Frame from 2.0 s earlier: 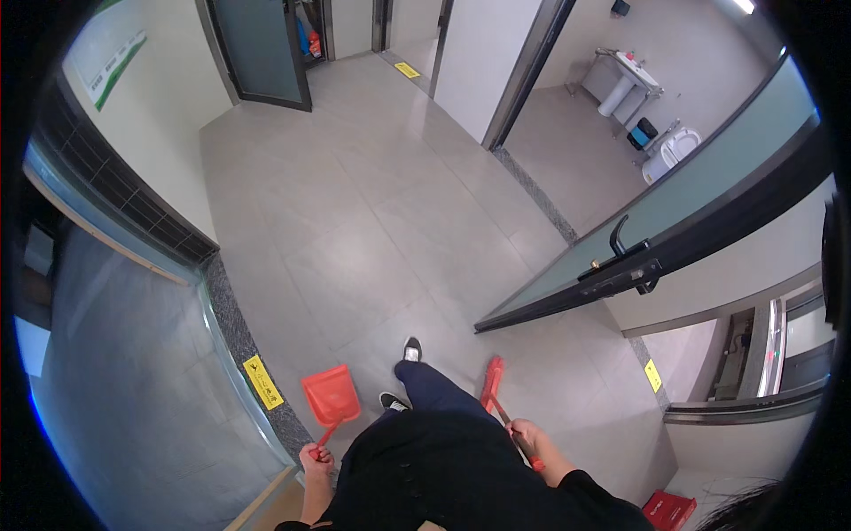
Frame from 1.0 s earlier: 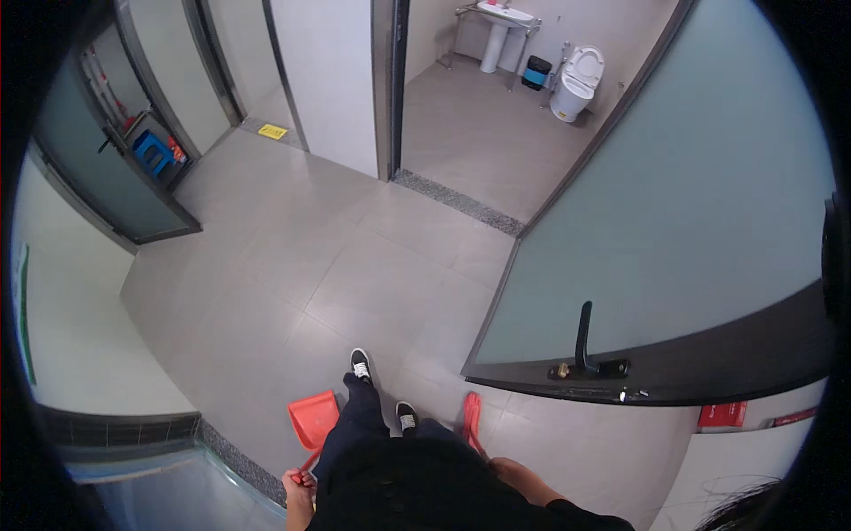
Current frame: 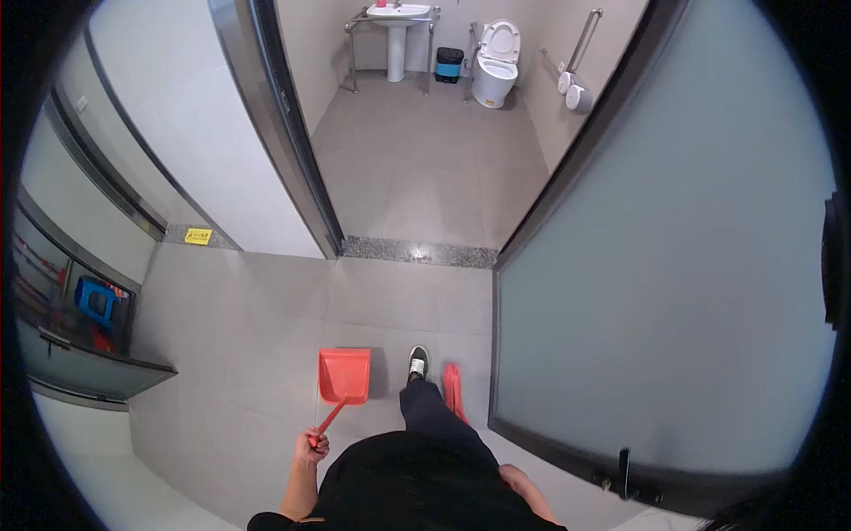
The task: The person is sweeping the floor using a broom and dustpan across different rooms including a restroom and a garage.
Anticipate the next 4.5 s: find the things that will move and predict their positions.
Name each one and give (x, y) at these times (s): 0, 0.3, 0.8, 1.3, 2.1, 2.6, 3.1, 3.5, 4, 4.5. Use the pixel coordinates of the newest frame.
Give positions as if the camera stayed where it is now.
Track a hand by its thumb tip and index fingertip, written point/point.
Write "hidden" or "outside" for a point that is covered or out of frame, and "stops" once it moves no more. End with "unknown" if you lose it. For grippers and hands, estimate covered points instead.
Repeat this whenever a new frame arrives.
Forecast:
red long-handled dustpan: (344, 378) (361, 299) (383, 205) (385, 151) (360, 105) (345, 89) (341, 74) (341, 68) (348, 66) (354, 65)
red broom with brown handle: (453, 393) (470, 290) (460, 206) (454, 146) (414, 85) (394, 68) (389, 49) (400, 38) (408, 58) (402, 50)
left hand: (314, 440)/(311, 441) (321, 362)/(318, 363) (351, 249)/(347, 250) (365, 185)/(363, 186) (349, 122)/(349, 123) (334, 99)/(334, 101) (331, 82)/(331, 84) (337, 66)/(337, 68) (345, 54)/(345, 55) (350, 55)/(349, 56)
right hand: (489, 482)/(488, 487) (487, 393)/(490, 397) (487, 297)/(490, 299) (487, 203)/(489, 206) (448, 112)/(451, 114) (421, 80)/(425, 85) (408, 61)/(409, 63) (408, 49)/(410, 51) (415, 62)/(417, 62) (416, 50)/(417, 50)

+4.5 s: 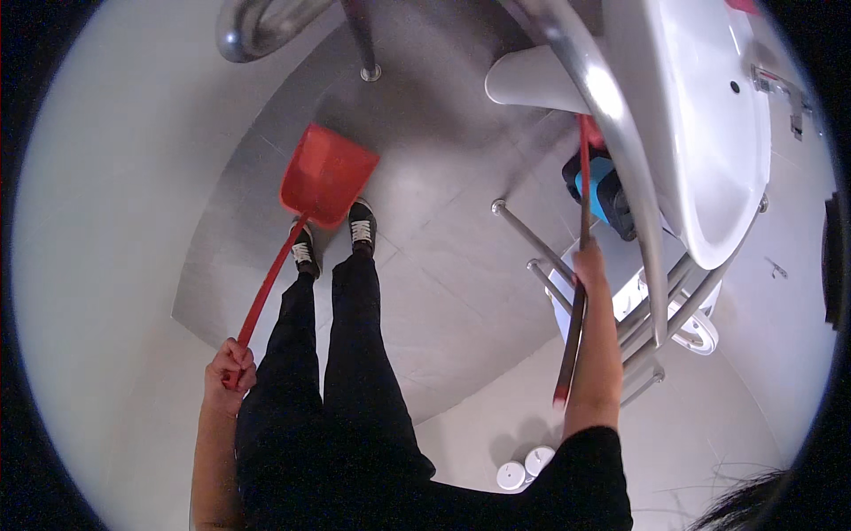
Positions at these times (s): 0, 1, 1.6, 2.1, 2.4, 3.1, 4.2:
red long-handled dustpan: (324, 179) (300, 183) (299, 190) (276, 194) (278, 195) (273, 198) (240, 216)
red broom with brown handle: (585, 166) (516, 164) (477, 139) (403, 145) (370, 148) (412, 125) (384, 77)
left hand: (235, 371)/(233, 368) (241, 341)/(237, 340) (249, 312)/(246, 317) (246, 301)/(244, 306) stops
right hand: (577, 257)/(582, 252) (492, 336)/(511, 317) (482, 343)/(491, 332) (469, 392)/(474, 377) (418, 382)/(433, 358) (490, 385)/(498, 365) (470, 291)/(480, 263)

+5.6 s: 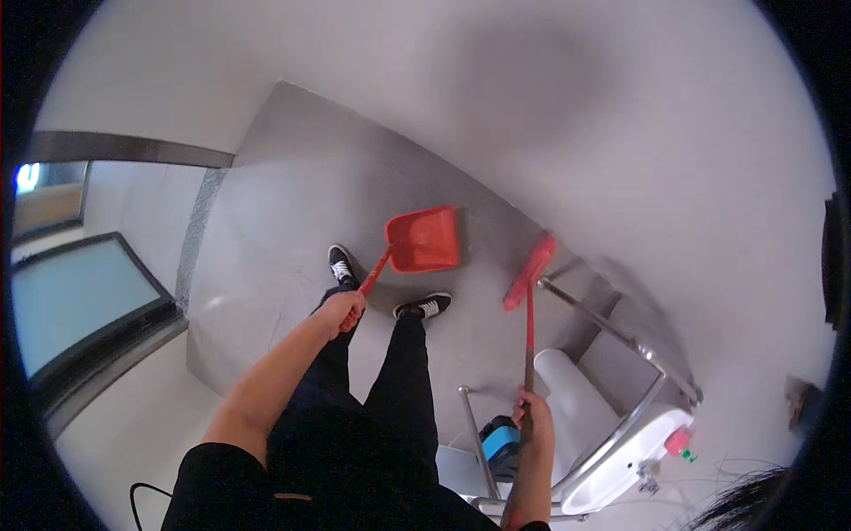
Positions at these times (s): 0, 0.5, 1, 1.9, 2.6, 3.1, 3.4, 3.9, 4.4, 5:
red long-handled dustpan: (420, 240) (250, 219) (211, 274) (215, 299) (197, 353) (176, 360) (161, 362) (186, 384) (223, 394) (199, 393)
red broom with brown handle: (529, 279) (385, 217) (210, 166) (249, 189) (134, 271) (101, 301) (95, 307) (121, 373) (144, 430) (160, 438)
left hand: (361, 312)/(356, 314) (235, 316)/(233, 316) (232, 356)/(230, 357) (242, 379)/(243, 382) (233, 394)/(235, 397) (202, 382)/(205, 384) (194, 384)/(197, 385) (207, 390)/(211, 390) (235, 390)/(238, 390) (186, 403)/(185, 399)
right hand: (521, 400)/(520, 397) (375, 306)/(377, 313) (300, 257)/(294, 254) (352, 236)/(355, 233) (189, 246)/(194, 245) (110, 258)/(114, 258) (92, 255)/(96, 255) (97, 300)/(103, 300) (120, 369)/(115, 364) (151, 400)/(148, 398)

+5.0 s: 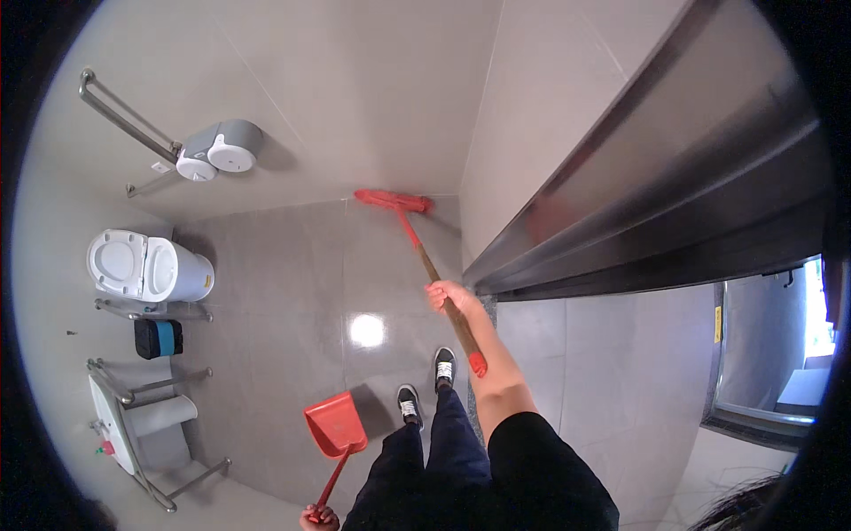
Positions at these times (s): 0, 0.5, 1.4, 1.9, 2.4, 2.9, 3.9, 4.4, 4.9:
red long-handled dustpan: (336, 426) (350, 390) (352, 390) (351, 391) (382, 419) (444, 421) (659, 388) (697, 384) (721, 387)
red broom with brown handle: (396, 204) (407, 194) (431, 200) (428, 242) (516, 397) (624, 491) (641, 478) (652, 486) (694, 473)
left hand: (313, 514)/(314, 522) (316, 497)/(317, 497) (313, 487)/(314, 488) (309, 483)/(309, 484) (320, 471)/(318, 483) (377, 440)/(370, 442) (640, 385)/(637, 385) (698, 367)/(696, 366) (727, 367)/(726, 367)
right hand: (427, 296)/(434, 298) (455, 327)/(452, 324) (467, 331)/(464, 329) (463, 398)/(462, 396) (506, 481)/(517, 487) (583, 493)/(584, 500) (631, 494)/(630, 497) (646, 492)/(645, 495) (687, 478)/(687, 484)

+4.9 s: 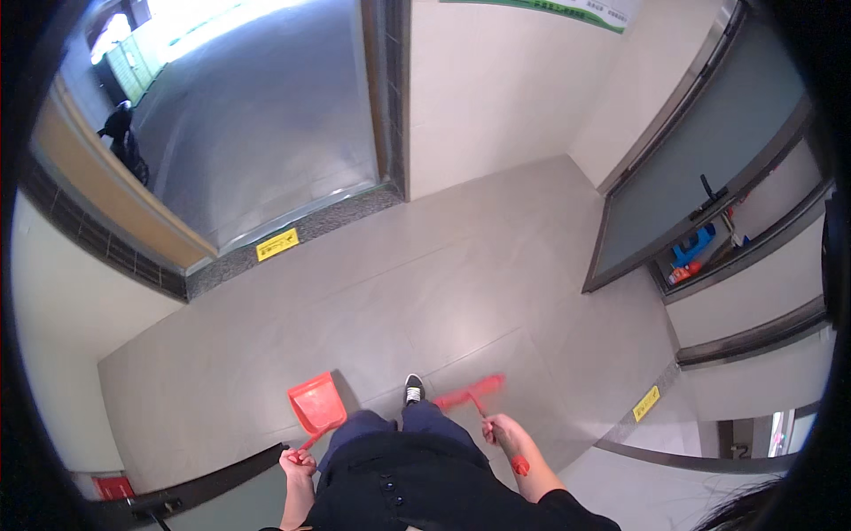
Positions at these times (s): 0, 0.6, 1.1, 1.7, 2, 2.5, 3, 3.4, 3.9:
red long-handled dustpan: (318, 405) (314, 291) (328, 231) (321, 229) (306, 251) (263, 233) (249, 195) (253, 180) (246, 186)
red broom with brown handle: (472, 393) (420, 210) (418, 195) (400, 181) (351, 155) (307, 116) (324, 115) (320, 116) (300, 87)
left hand: (289, 455)/(290, 459) (284, 334)/(284, 338) (302, 276)/(300, 279) (316, 276)/(315, 281) (307, 280)/(308, 283) (268, 259)/(270, 262) (257, 211)/(259, 213) (253, 195)/(255, 196) (251, 199)/(254, 200)
right hand: (481, 428)/(490, 432) (449, 285)/(451, 286) (451, 252)/(453, 252) (467, 222)/(470, 221) (423, 185)/(425, 184) (362, 139)/(364, 138) (347, 121)/(353, 122) (338, 117)/(339, 119) (314, 81)/(312, 87)

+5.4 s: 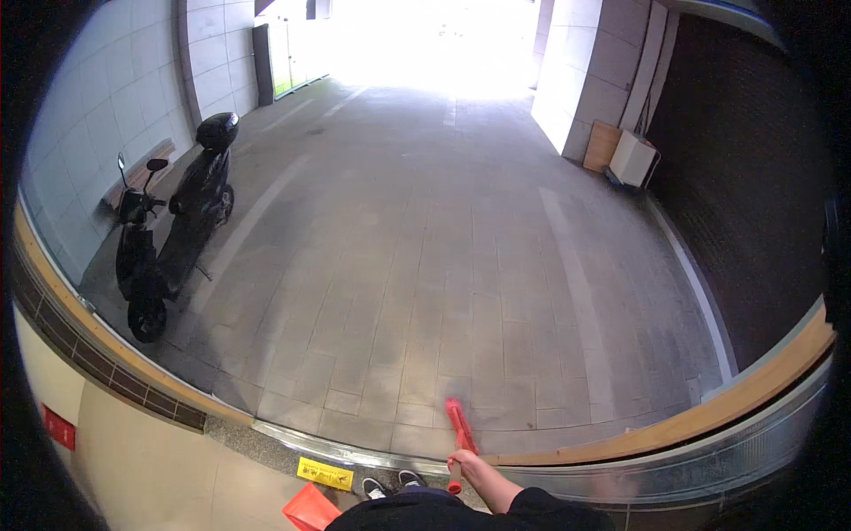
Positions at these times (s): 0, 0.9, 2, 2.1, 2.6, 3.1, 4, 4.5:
red long-handled dustpan: (311, 508) (309, 512) (295, 490) (289, 484) (259, 455) (259, 463) (246, 414) (231, 410)
red broom with brown handle: (460, 429) (468, 420) (440, 407) (410, 396) (256, 341) (235, 389) (199, 356) (203, 309)
left hand: outside outside outside outside (279, 508)/(280, 509) (298, 506)/(300, 507) (270, 441)/(273, 440) (254, 439)/(255, 438)
right hand: (452, 461)/(453, 462) (460, 442)/(463, 444) (442, 422)/(446, 422) (408, 419)/(412, 420) (341, 366)/(336, 369) (290, 362)/(292, 357) (244, 331)/(246, 323) (250, 295)/(252, 289)

